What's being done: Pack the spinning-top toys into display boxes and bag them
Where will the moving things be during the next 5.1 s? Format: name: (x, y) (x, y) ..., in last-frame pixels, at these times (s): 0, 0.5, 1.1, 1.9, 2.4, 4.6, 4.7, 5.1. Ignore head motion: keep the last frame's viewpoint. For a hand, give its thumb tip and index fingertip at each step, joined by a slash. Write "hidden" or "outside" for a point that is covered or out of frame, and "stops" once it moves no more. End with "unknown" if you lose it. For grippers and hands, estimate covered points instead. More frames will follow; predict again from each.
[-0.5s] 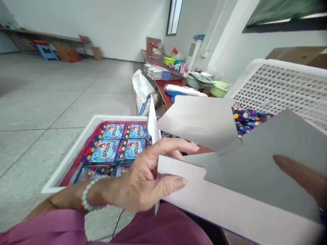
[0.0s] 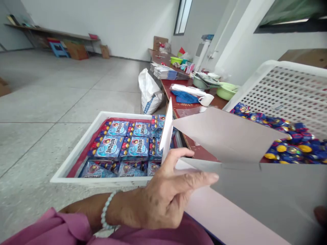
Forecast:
blue cardboard display box: (240, 180) (242, 192) (226, 184) (228, 186) (219, 183) (272, 165) (275, 157) (312, 191)
left hand: (188, 190)/(219, 178) (205, 172)/(198, 161) (210, 167)/(198, 167) (235, 191)/(230, 185) (224, 136)/(220, 113) unknown

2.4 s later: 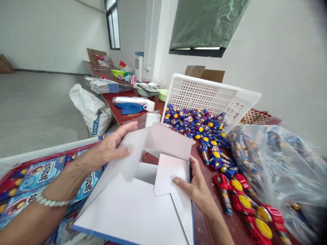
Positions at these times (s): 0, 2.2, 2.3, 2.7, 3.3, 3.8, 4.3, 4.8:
blue cardboard display box: (141, 194) (145, 177) (152, 166) (210, 161) (210, 176) (211, 168) (200, 164) (197, 166)
right hand: (176, 176)/(185, 156) (205, 189)/(207, 148) (227, 192)/(224, 157) (245, 219)/(249, 196) (253, 204)/(234, 186) (236, 195)/(225, 192) (231, 178)/(243, 170) (217, 148)/(211, 153)

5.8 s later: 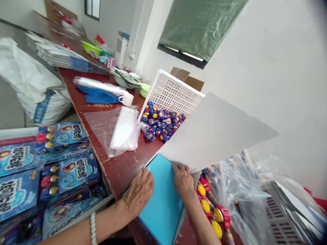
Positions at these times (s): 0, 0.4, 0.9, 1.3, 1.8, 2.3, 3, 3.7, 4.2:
red spinning-top toy: hidden hidden (196, 193) (219, 173) (169, 158) (166, 157) (166, 157) (169, 157) (170, 158)
red spinning-top toy: hidden hidden hidden hidden hidden hidden (210, 213) (185, 167) (185, 170)
left hand: (150, 184)/(155, 178) (159, 210)/(163, 184) (157, 209)/(165, 191) (160, 213)/(169, 194) (162, 217)/(170, 194) (161, 213)/(169, 195) (201, 235)/(198, 243) (171, 154)/(173, 149) (171, 154)/(172, 150)
right hand: (179, 172)/(172, 166) (177, 177)/(172, 169) (190, 187)/(192, 180) (215, 175)/(227, 165) (167, 162)/(170, 155) (193, 173)/(194, 163) (219, 225)/(224, 204) (180, 169)/(186, 157) (179, 172)/(185, 158)

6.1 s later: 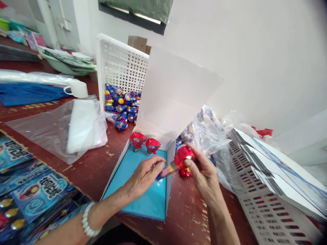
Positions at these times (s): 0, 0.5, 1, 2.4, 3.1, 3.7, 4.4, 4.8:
red spinning-top toy: (181, 159) (170, 147) (166, 151) stops
red spinning-top toy: hidden hidden (185, 168) (134, 150) (137, 150) (139, 155) (146, 158) (146, 158)
red spinning-top toy: hidden hidden hidden (185, 152) (210, 177) (202, 179) (185, 175) (167, 189)
left hand: (164, 160)/(164, 167) (150, 144)/(158, 137) (148, 145)/(155, 137) (145, 157)/(138, 141) (147, 158)/(144, 144) (147, 164)/(147, 149) (152, 175)/(154, 155) (153, 203)/(158, 212)
right hand: (188, 160)/(190, 144) (168, 150)/(166, 140) (183, 155)/(182, 145) (178, 161)/(180, 155) (225, 170)/(213, 169) (218, 174)/(205, 169) (199, 171)/(194, 159) (185, 196)/(173, 161)

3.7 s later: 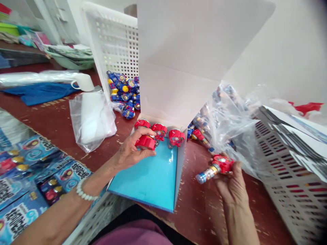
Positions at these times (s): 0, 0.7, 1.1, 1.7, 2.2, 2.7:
red spinning-top toy: (146, 143) (154, 145) stops
red spinning-top toy: (220, 166) (199, 163) (178, 178) (179, 179) (162, 161) (150, 160)
left hand: (155, 151)/(153, 135) (160, 163)/(161, 141) (162, 193)/(169, 200) (156, 199)/(161, 199) (153, 212)/(155, 224) (157, 208)/(163, 196)
right hand: (242, 160)/(224, 154) (219, 158)/(210, 144) (200, 189)/(184, 147) (176, 186)/(182, 157) (165, 169)/(162, 149) (155, 167)/(143, 151)

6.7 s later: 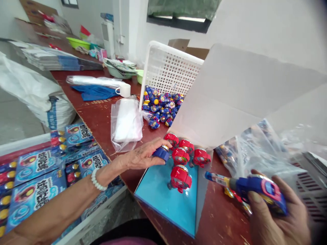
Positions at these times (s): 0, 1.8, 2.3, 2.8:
blue spinning-top toy: (161, 153) hidden hidden (204, 169)
blue spinning-top toy: (256, 190) (198, 167) stops
blue spinning-top toy: hidden (203, 144) (220, 155) (203, 233)
right hand: (246, 186)/(270, 174) (201, 147)/(206, 146) (219, 160)/(222, 155) (203, 242)/(226, 220)

